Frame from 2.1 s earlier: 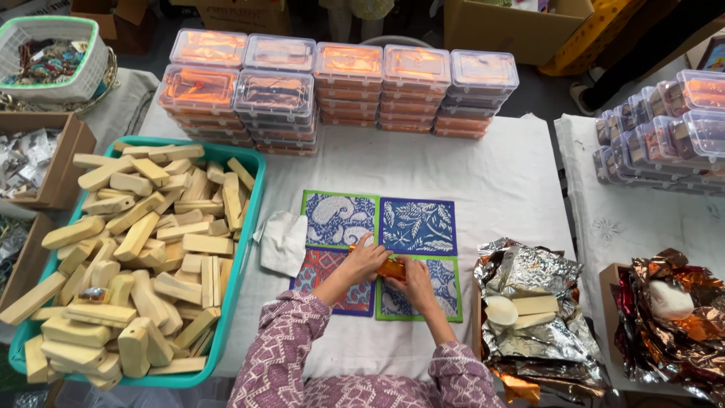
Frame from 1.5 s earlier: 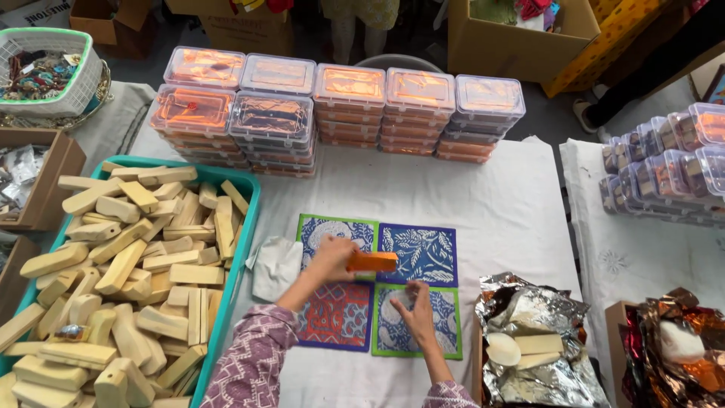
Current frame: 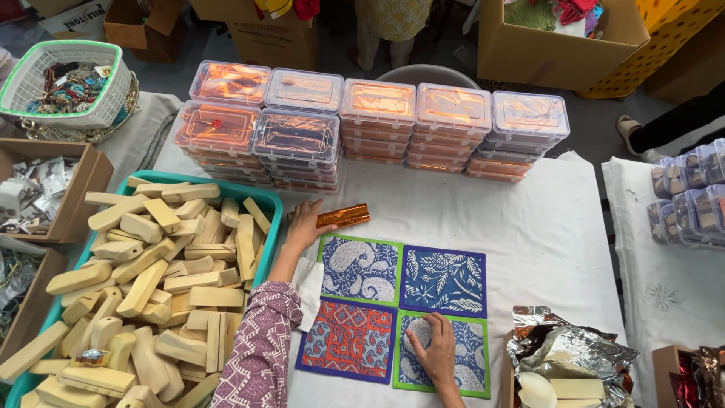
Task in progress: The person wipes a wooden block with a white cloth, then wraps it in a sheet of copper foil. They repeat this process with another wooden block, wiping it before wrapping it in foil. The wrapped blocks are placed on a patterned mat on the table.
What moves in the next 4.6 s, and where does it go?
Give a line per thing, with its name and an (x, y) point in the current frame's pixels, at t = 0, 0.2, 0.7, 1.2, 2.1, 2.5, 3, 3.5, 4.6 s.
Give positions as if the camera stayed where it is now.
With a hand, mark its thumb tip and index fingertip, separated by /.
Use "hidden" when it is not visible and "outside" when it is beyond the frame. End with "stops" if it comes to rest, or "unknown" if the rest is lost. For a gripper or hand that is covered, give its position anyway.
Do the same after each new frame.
copper foil sheet: (342, 216) (337, 216) (330, 220) (330, 220) (353, 208) (388, 259) (398, 272) (361, 231) (331, 199)
white cloth: (308, 292) (308, 292) (299, 279) (382, 314) (381, 321) stops
left hand: (335, 230)/(321, 199) (326, 222)/(310, 206) (310, 304)/(304, 301) (343, 250)/(342, 238) (347, 225)/(339, 210) (395, 272)/(382, 250) (392, 294)/(382, 266) (344, 248)/(343, 225) (334, 227)/(304, 210)
right hand: (408, 331)/(426, 316) (407, 331)/(425, 315) (407, 331)/(425, 315) (410, 331)/(425, 315) (410, 329)/(426, 313) (418, 308)/(429, 298) (397, 266)/(398, 261) (362, 221)/(362, 222) (357, 240)/(372, 222)

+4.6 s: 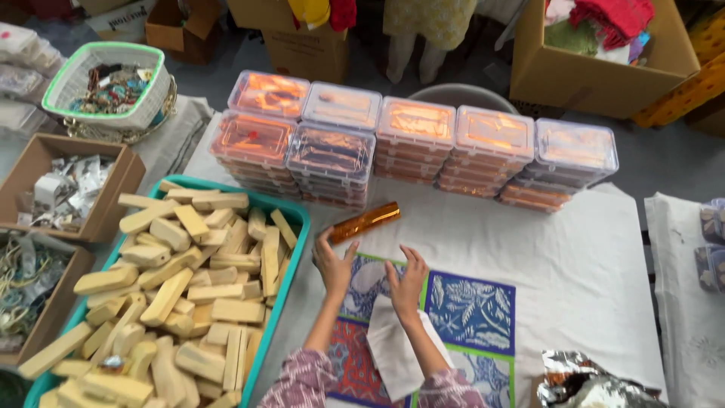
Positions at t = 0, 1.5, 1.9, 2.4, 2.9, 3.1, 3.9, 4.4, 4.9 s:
white cloth: (399, 347) (446, 324) (446, 338) (449, 349) (440, 344) (406, 295) (433, 330) (444, 333) (456, 341)
left hand: (363, 249)/(334, 230) (409, 367)/(408, 353) (415, 357)/(431, 348) (470, 399)/(474, 381) (434, 359)/(425, 351) (434, 345)/(427, 331) (440, 403)/(438, 350) (240, 247)/(225, 213) (228, 237)/(214, 223)
right hand: (386, 264)/(403, 248) (498, 354)/(468, 335) (483, 351)/(456, 334) (479, 375)/(457, 339) (468, 349)/(440, 331) (467, 345)/(446, 329) (467, 344)/(448, 328) (479, 346)/(461, 330) (492, 356)/(476, 337)

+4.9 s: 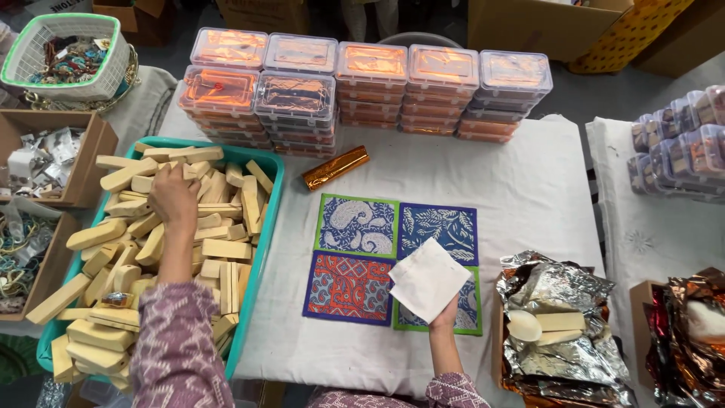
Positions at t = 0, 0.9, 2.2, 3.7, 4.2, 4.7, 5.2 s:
white cloth: (429, 279) (446, 278) (420, 280) (435, 264) (404, 275) (429, 248) (426, 258)
pale wooden block: (181, 173) (392, 300) (418, 307) (424, 299) (412, 294) (427, 260) (409, 269)
grooved pale wooden block: (193, 170) (382, 265) (377, 257) stops
left hand: (201, 183)/(185, 169) (396, 286)/(388, 264) (406, 288)/(400, 271) (409, 286)/(405, 264) (413, 304)/(391, 256) (377, 271)/(350, 252) (384, 268)/(370, 254)
right hand: (457, 279)/(442, 265) (476, 278)/(459, 262) (440, 264)/(417, 257) (435, 252)/(426, 254) (416, 258)/(402, 256) (420, 260)/(431, 239) (429, 262)/(431, 251)

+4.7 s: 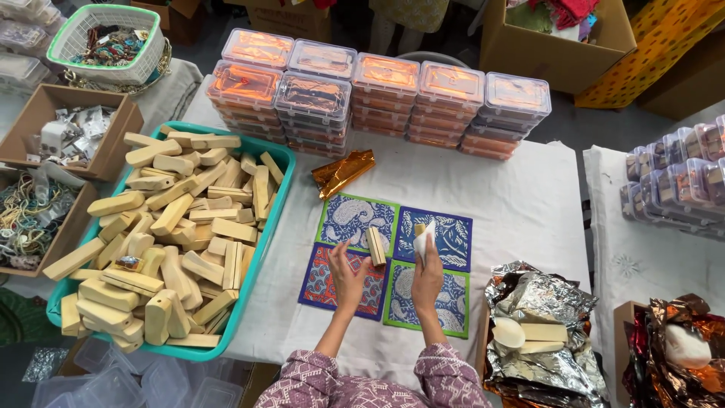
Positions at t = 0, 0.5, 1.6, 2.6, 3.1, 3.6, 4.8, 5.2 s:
white cloth: (425, 244) (422, 258) (423, 261) (414, 266) (397, 279) (393, 271) (417, 261) (415, 271)
pale wooden block: (420, 235) (404, 255) (409, 253) (409, 253) (409, 253) (409, 253) (415, 260) (403, 284)
grooved pale wooden block: (375, 246) (372, 245) (421, 273) (416, 286) (400, 259) (377, 268) (384, 254) (384, 254)
left hand: (374, 261)/(350, 240) (380, 261)/(369, 247) (414, 294)/(409, 269) (404, 296)/(404, 279) (403, 277)/(382, 246) (381, 268)/(374, 261) (363, 272)/(362, 260) (399, 279)/(397, 272)
right hand: (415, 255)/(427, 235) (424, 261)/(428, 252) (437, 257)/(416, 253) (428, 260)/(419, 258) (411, 264)/(402, 260) (400, 277)/(401, 273) (420, 255)/(420, 253) (418, 267)/(416, 272)

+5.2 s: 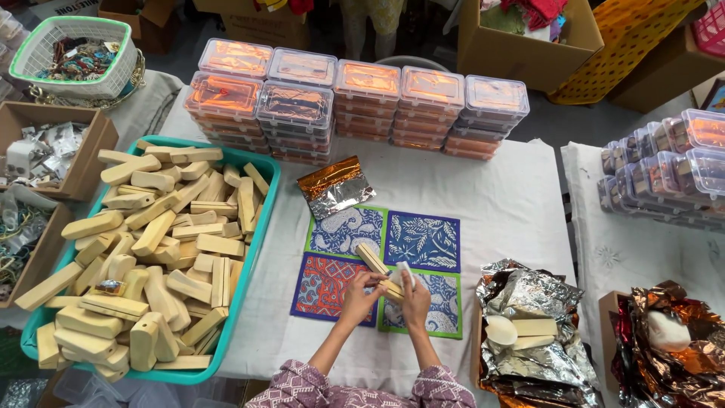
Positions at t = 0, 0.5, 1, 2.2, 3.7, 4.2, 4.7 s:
copper foil sheet: (335, 187) (335, 187) (335, 187) (344, 180) (372, 224) (381, 234) (378, 243)
white cloth: (403, 277) (440, 269) (354, 279) (274, 267) stops
pale wooden block: (392, 290) (409, 279) (404, 271) stops
left hand: (387, 287)/(385, 279) (400, 303)/(400, 294) (353, 271)/(346, 263) (331, 183)/(327, 166) (360, 237)/(348, 215) (358, 255)/(363, 230) (371, 244)/(364, 239)
right hand: (406, 273)/(404, 277) (459, 265)/(451, 262) (375, 269)/(369, 261) (391, 262)/(389, 255) (367, 237)/(366, 227) (379, 237)/(366, 232) (383, 243)/(373, 240)

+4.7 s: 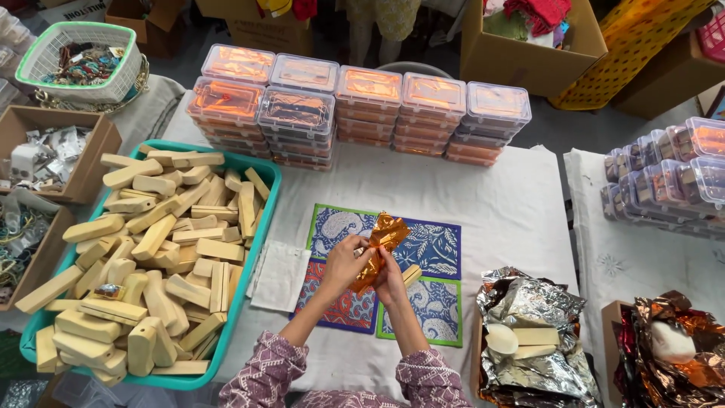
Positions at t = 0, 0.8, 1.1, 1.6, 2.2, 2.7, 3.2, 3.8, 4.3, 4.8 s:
copper foil sheet: (379, 249) (372, 252) (378, 237) (382, 244) (379, 236) (342, 183) (339, 178) (336, 174) (328, 178) (328, 178)
left hand: (373, 250)/(366, 245) (361, 244)/(353, 237) (375, 255)/(373, 247) (379, 264)/(369, 241) (372, 256)/(354, 230) (336, 196)/(326, 176) (333, 187)/(318, 161) (331, 185)/(313, 154) (344, 244)/(336, 239) (376, 273)/(364, 253)
right hand: (385, 248)/(375, 245) (380, 255)/(372, 251) (383, 255)/(376, 250) (381, 255)/(376, 248) (377, 248)/(374, 240) (399, 241)/(395, 236) (391, 247)/(388, 242) (397, 252)/(397, 247) (411, 268)/(418, 261) (400, 287)/(417, 263)

